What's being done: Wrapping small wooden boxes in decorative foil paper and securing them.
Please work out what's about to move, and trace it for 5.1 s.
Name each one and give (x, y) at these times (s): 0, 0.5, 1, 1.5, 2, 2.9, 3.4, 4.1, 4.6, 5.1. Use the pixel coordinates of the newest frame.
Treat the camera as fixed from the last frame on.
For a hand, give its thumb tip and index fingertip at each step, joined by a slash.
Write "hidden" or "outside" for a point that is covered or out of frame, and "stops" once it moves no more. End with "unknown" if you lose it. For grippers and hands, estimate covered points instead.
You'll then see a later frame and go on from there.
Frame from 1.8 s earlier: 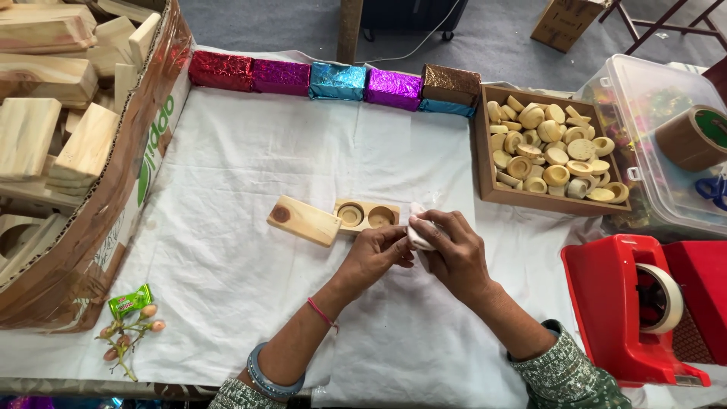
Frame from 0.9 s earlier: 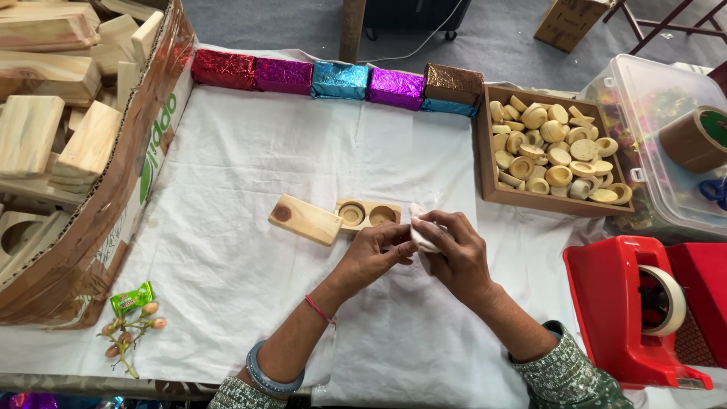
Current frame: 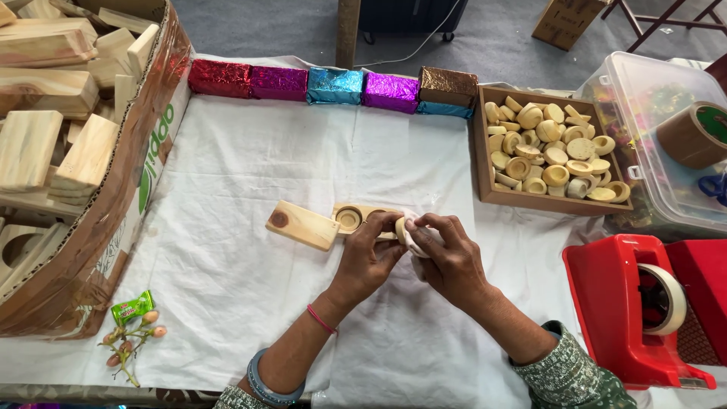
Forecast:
small round wooden cup: (402, 229) (408, 224) (410, 220) (419, 234) (424, 233) (413, 229) (414, 230) (419, 231) (417, 233) (402, 219)
pale pink wiping cloth: (415, 241) (427, 247) (434, 244) (433, 237) (431, 232) (424, 243) (427, 237) (434, 246) stops
left hand: (408, 247)/(405, 217) (410, 238)/(409, 209) (409, 236)/(410, 206) (415, 246)/(419, 222) (420, 241)/(420, 231) (417, 242)/(421, 224) (417, 242)/(420, 228) (420, 245)/(420, 227) (414, 243)/(419, 226) (403, 232)/(405, 201)
right hand: (418, 252)/(405, 222) (427, 244)/(414, 226) (439, 239)/(427, 221) (429, 236)/(422, 214) (432, 234)/(425, 212) (423, 232)/(420, 211) (423, 231)/(427, 210) (427, 233)/(428, 218) (427, 237)/(428, 217) (430, 230)/(430, 214)

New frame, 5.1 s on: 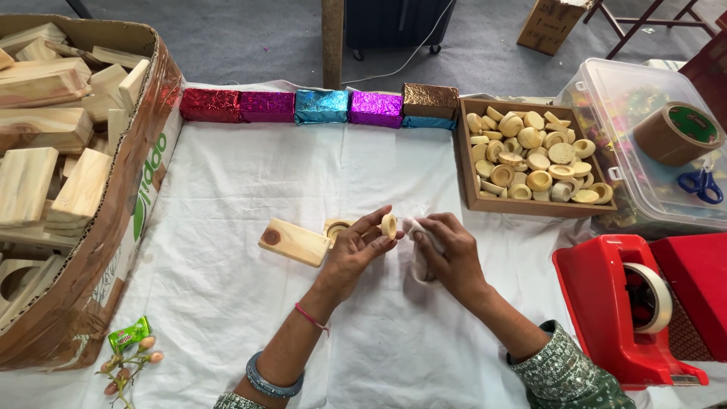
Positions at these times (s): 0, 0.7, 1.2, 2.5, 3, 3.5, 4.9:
small round wooden cup: (389, 226) (397, 237) (392, 237) (390, 237) (395, 233) (400, 235) (404, 240)
pale pink wiping cloth: (420, 249) (426, 274) (416, 246) (420, 274) (413, 261) (416, 256) (419, 263)
left hand: (389, 239)/(392, 208) (396, 249)/(402, 221) (385, 234)/(399, 233) (397, 251)/(388, 220) (391, 238)/(396, 239) stops
right hand: (417, 236)/(416, 220) (412, 244)/(401, 240) (417, 244)/(409, 230) (409, 251)/(398, 239) (409, 245)/(405, 226) (414, 239)/(409, 223) (417, 237)/(408, 224)

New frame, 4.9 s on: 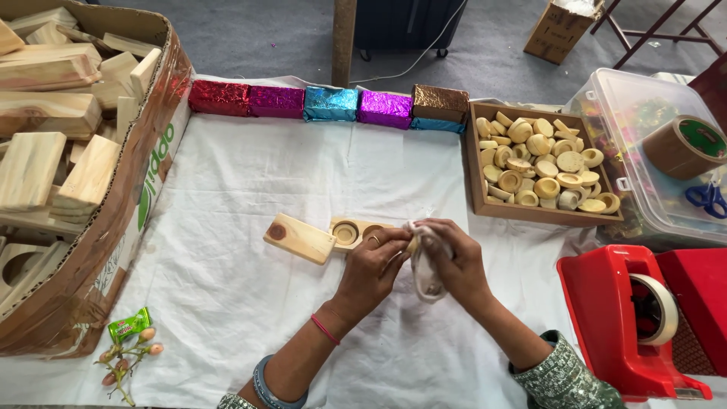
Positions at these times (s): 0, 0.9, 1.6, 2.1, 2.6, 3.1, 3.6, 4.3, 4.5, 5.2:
pale pink wiping cloth: (426, 266) (426, 267) (423, 259) (427, 264) (423, 268) (425, 261) (419, 257) (416, 274) (416, 275) (444, 224)
left hand: (405, 253)/(408, 241) (406, 258)/(411, 240) (410, 256)/(414, 240) (411, 255)/(414, 234) (402, 238)/(406, 220) (406, 245)/(407, 221) (407, 249)/(411, 228) (404, 245)/(407, 236) (400, 241)/(408, 245) (403, 258)/(402, 229)
right hand: (425, 239)/(416, 226) (421, 240)/(415, 230) (419, 246)/(419, 225) (425, 240)/(419, 228) (416, 247)/(416, 232) (419, 242)/(423, 230) (418, 249)/(412, 230) (415, 260)/(407, 245) (413, 260)/(403, 243) (425, 241)/(429, 211)

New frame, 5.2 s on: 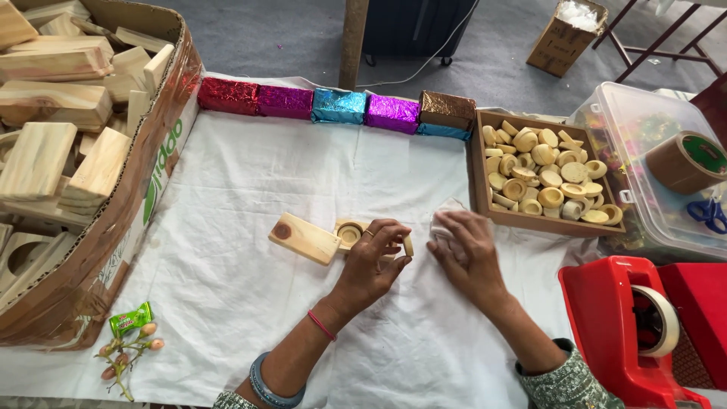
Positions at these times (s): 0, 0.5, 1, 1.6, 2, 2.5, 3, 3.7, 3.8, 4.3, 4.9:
wooden box with swivel lid: (337, 236) (337, 236) (337, 236) (331, 237) (333, 235) (345, 227) (371, 231) (364, 226) (363, 224) (358, 219) (358, 217)
small round wooden cup: (408, 244) (415, 237) (378, 238) (378, 234) (378, 234) (378, 234) hidden hidden hidden hidden hidden
pale pink wiping cloth: (450, 227) (462, 235) stops
left hand: (409, 259)/(409, 230) (369, 226)/(359, 192) (280, 189)/(274, 178) (289, 191)/(277, 179) (278, 201)/(258, 223) (324, 207)/(311, 192) (381, 257)/(371, 205) (357, 245)/(349, 197) (351, 243)/(341, 194) (345, 235)/(331, 194) (346, 231)/(331, 192)
right hand: (431, 244)/(436, 213) (415, 248)/(420, 223) (381, 247)/(380, 223) (377, 259)/(385, 214) (379, 254)/(387, 212) (380, 255)/(384, 217) (381, 254)/(397, 195) (384, 248)/(391, 202) (386, 247)/(392, 202) (390, 239)/(393, 199) (387, 235)/(390, 202)

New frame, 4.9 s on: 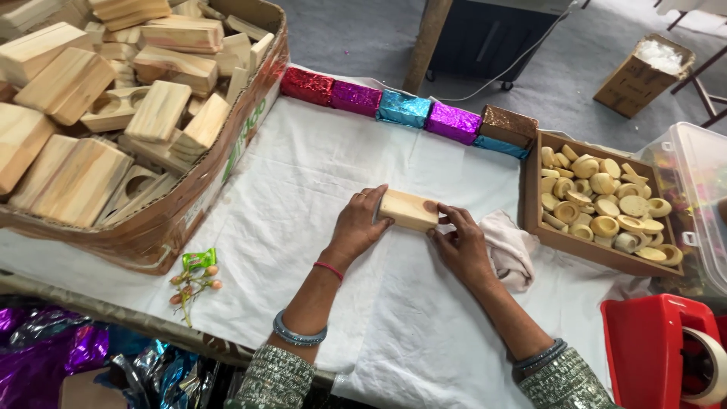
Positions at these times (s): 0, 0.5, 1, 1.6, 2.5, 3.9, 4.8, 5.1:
orange and silver foil sheet: hidden hidden hidden hidden hidden (234, 341) (367, 297) (319, 254)
left hand: (393, 223)/(385, 185) (370, 239)/(360, 203) outside (179, 387)/(166, 405) (169, 343)/(166, 340) (213, 352)/(223, 313) (386, 228)/(402, 232) (365, 224)/(382, 209)
right hand: (432, 233)/(439, 203) (426, 234)/(437, 201) (437, 232)/(443, 195) (440, 231)/(448, 192) (440, 232)/(446, 191) (426, 248)/(430, 209) (419, 257)/(395, 251) (424, 265)/(379, 263)

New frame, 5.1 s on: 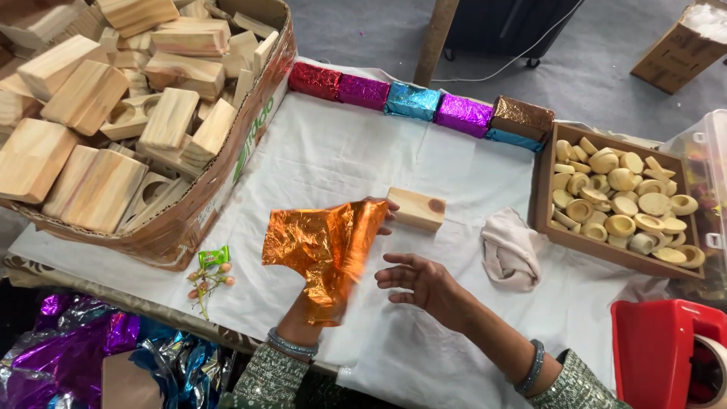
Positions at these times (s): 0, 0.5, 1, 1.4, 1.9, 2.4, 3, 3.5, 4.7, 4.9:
wooden box with swivel lid: (415, 210) (415, 210) (415, 210) (415, 210) (415, 210) (415, 210) (415, 210) (409, 208) (484, 169) (487, 173)
orange and silver foil sheet: (325, 250) (335, 255) (381, 285) (433, 241) (404, 239) (417, 239) (411, 255) (406, 265) (441, 221) (430, 223)
left hand: (370, 221)/(388, 205) (375, 213)/(376, 206) (398, 227)/(393, 228) (369, 243)/(367, 259) (397, 241)/(386, 228) (380, 221)/(381, 222) (374, 221)/(383, 214) (352, 217)/(357, 213) (395, 193)/(388, 200) (384, 190)/(376, 197)
right hand: (428, 264)/(387, 258) (383, 300)/(387, 246) (393, 273)/(392, 262) (441, 239)/(437, 235) (423, 250)/(416, 239) (465, 256)/(465, 234) (424, 271)/(421, 251) (411, 225)/(420, 189) (479, 179)/(496, 176) (482, 181)/(496, 177)

